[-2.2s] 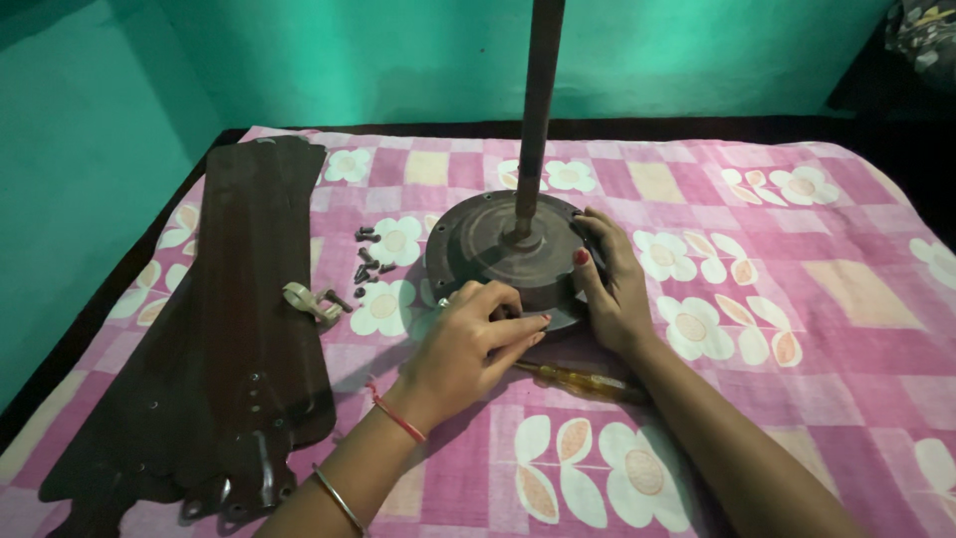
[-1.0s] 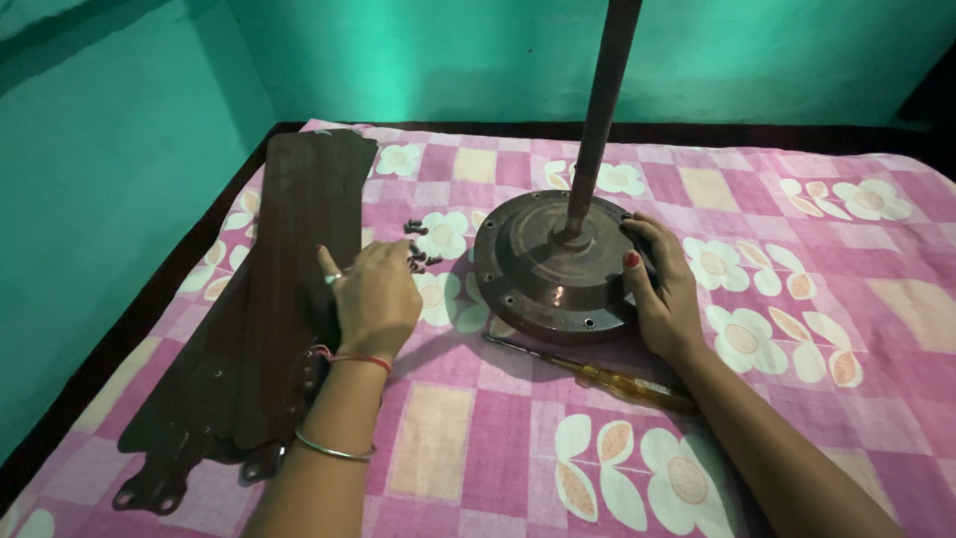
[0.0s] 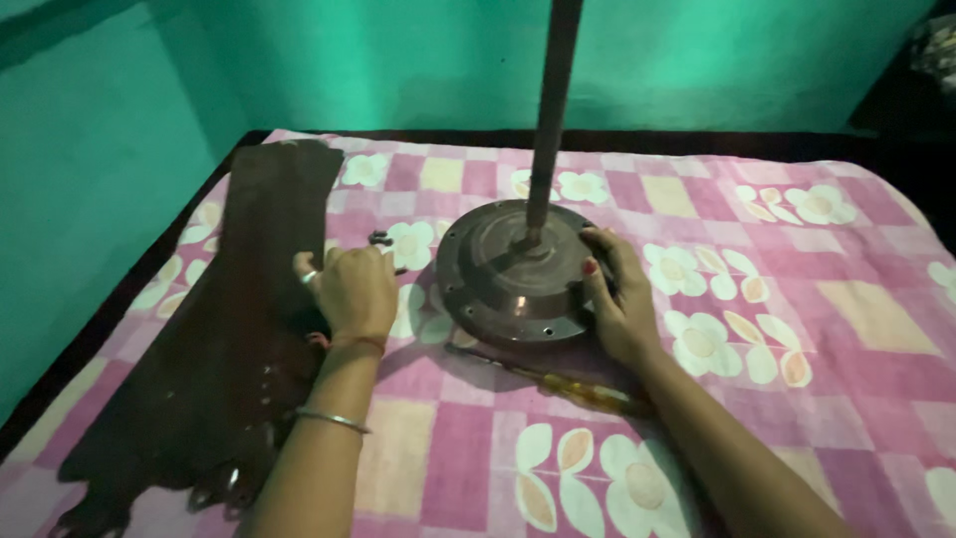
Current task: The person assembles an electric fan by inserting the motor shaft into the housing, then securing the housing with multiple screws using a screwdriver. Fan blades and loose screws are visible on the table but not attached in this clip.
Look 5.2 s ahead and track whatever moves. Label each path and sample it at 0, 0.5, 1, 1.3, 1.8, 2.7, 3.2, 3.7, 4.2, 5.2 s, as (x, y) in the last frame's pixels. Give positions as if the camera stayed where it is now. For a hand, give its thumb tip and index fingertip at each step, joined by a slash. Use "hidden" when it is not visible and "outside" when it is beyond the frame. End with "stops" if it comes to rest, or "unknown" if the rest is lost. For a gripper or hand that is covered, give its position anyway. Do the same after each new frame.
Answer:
yellow-handled screwdriver: (556, 383) (556, 383) (556, 383) (571, 392) (507, 245) (464, 239) (466, 236) (500, 183) (577, 200) (580, 200)
small dark screw: hidden hidden hidden (600, 250) (570, 282) (543, 327) (545, 326) (539, 327) hidden hidden
left hand: (390, 256)/(381, 272) (503, 256)/(506, 237) (597, 322)/(590, 316) (597, 419)/(599, 404) (523, 255)/(513, 217) (479, 236)/(456, 202) (482, 235)/(457, 198) (515, 184)/(484, 137) (605, 188)/(574, 137) (609, 185)/(576, 139)
right hand: (588, 263)/(588, 233) (574, 266)/(577, 238) (594, 249)/(581, 236) (618, 244)/(606, 234) (578, 290)/(571, 266) (557, 334)/(547, 308) (556, 341)/(546, 315) stops

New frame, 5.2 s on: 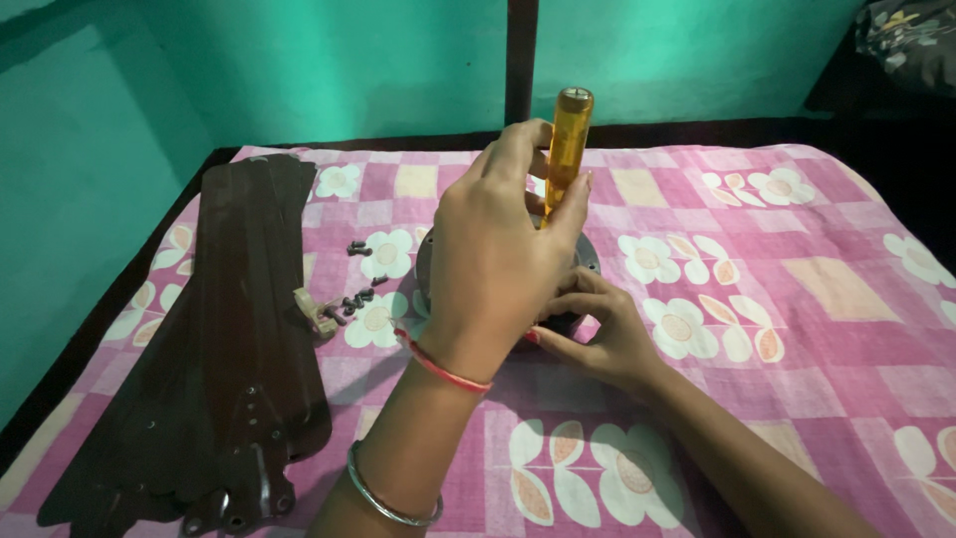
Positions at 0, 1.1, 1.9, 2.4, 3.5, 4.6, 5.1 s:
left hand: (586, 175)/(551, 131) (595, 200)/(577, 90) (583, 182)/(575, 77) (572, 181)/(556, 79) (576, 194)/(574, 88) (582, 179)/(574, 72) (578, 197)/(571, 79)

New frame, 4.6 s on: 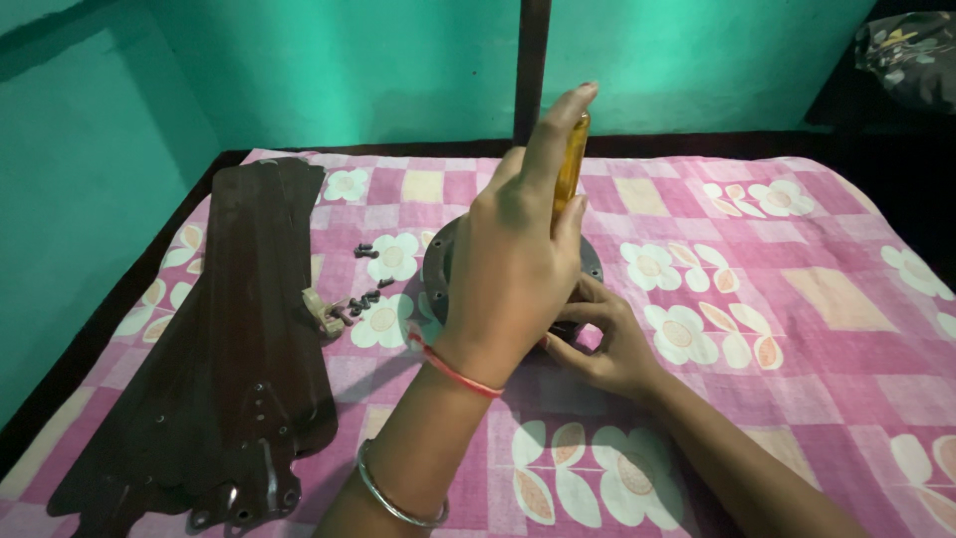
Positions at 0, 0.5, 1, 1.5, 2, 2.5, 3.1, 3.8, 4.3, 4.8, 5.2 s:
yellow-handled screwdriver: (565, 197) (566, 199) (563, 199) (564, 201) (575, 194) (577, 198) (575, 201) (578, 193) (579, 199) (572, 203) (643, 239)
left hand: (588, 189)/(582, 89) (584, 206)/(580, 95) (582, 198)/(580, 93) (582, 205)/(581, 98) (581, 206)/(590, 102) (591, 209)/(590, 102) (591, 216)/(592, 105) (582, 202)/(583, 96) (598, 212)/(592, 101) (593, 209)/(585, 99) (662, 252)/(649, 188)
right hand: (548, 339)/(537, 319) (551, 338)/(539, 318) (552, 339)/(540, 320) (555, 341)/(537, 317) (553, 339)/(543, 321) (553, 340)/(539, 320) (543, 356)/(539, 322) (546, 348)/(546, 327) (547, 347)/(548, 327) (536, 356)/(533, 323) (637, 279)/(614, 270)

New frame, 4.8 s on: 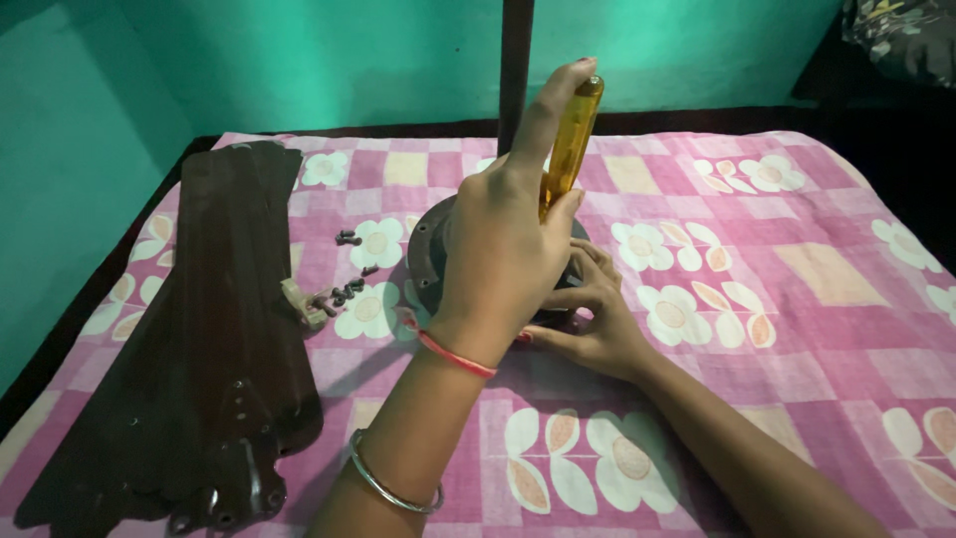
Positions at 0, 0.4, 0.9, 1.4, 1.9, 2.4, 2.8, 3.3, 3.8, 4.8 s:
yellow-handled screwdriver: (560, 179) (633, 217) (546, 386) stops
left hand: (583, 186)/(574, 63) (656, 230)/(642, 161) (596, 295)/(576, 287) (417, 234)/(415, 220) (421, 273)/(424, 254) (416, 287)/(429, 301) (409, 262)/(430, 280) (392, 241)/(410, 242) (415, 267)/(408, 249) (312, 259)/(307, 243)
right hand: (526, 341)/(522, 307) (628, 259)/(604, 250) (607, 249)/(594, 247) (580, 270)/(569, 284) (592, 250)/(577, 255) (586, 255)/(577, 248) (569, 262)/(557, 259) (575, 252)/(555, 255) (583, 247)/(569, 253) (377, 279)/(359, 271)

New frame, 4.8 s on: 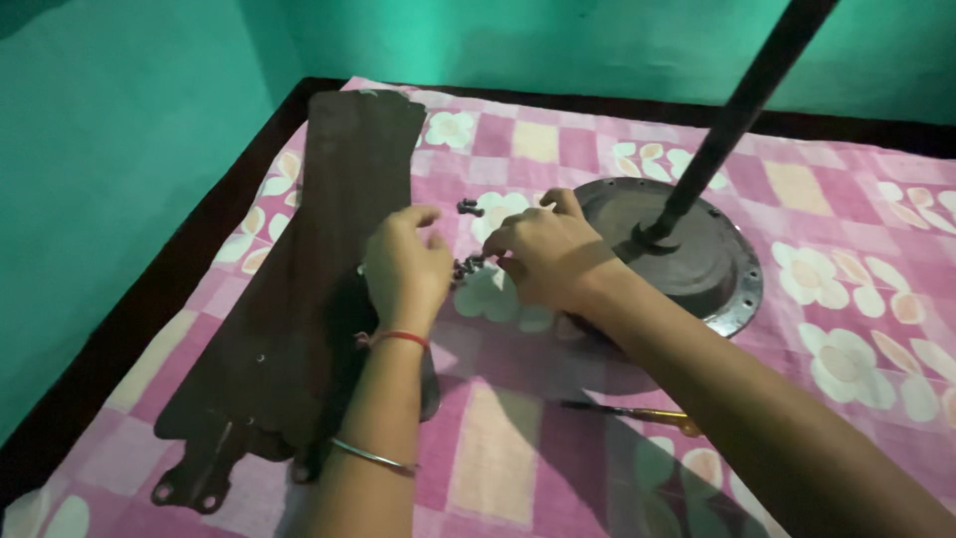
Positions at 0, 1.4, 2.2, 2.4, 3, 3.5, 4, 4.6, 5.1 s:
yellow-handled screwdriver: (669, 417) (669, 417) (669, 417) (669, 417) (669, 417) (683, 418) (662, 423) (603, 210) (767, 168)
small dark screw: (472, 211) (472, 211) (468, 206) (471, 203) (651, 252) (719, 310) (686, 337) (683, 347) (683, 349)
left hand: (439, 235)/(435, 216) (442, 257)/(456, 249) (448, 251)/(446, 254) (449, 255)/(448, 258) (577, 276)/(575, 268) (715, 448)/(717, 444) (689, 470)/(712, 436) (664, 248)/(650, 182) (881, 190)/outside
right hand: (507, 270)/(488, 257) (570, 198)/(542, 186) (485, 219)/(481, 199) (488, 214)/(485, 192) (672, 272)/(668, 250) (734, 320)/(724, 295) (704, 348)/(693, 323) (690, 367)/(682, 332) (691, 370)/(682, 344)

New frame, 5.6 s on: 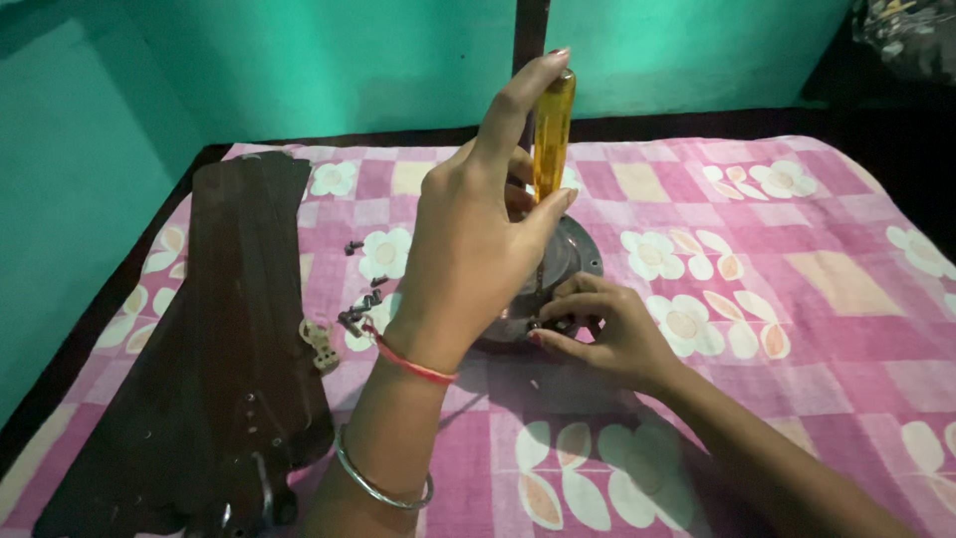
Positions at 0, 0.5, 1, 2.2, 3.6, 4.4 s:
yellow-handled screwdriver: (547, 182) (544, 183) (552, 187) (541, 179) (571, 182) (570, 188)
left hand: (579, 193)/(550, 57) (569, 195)/(548, 59) (561, 201)/(558, 57) (565, 186)/(558, 56) (581, 193)/(590, 72) (585, 197)/(584, 84)

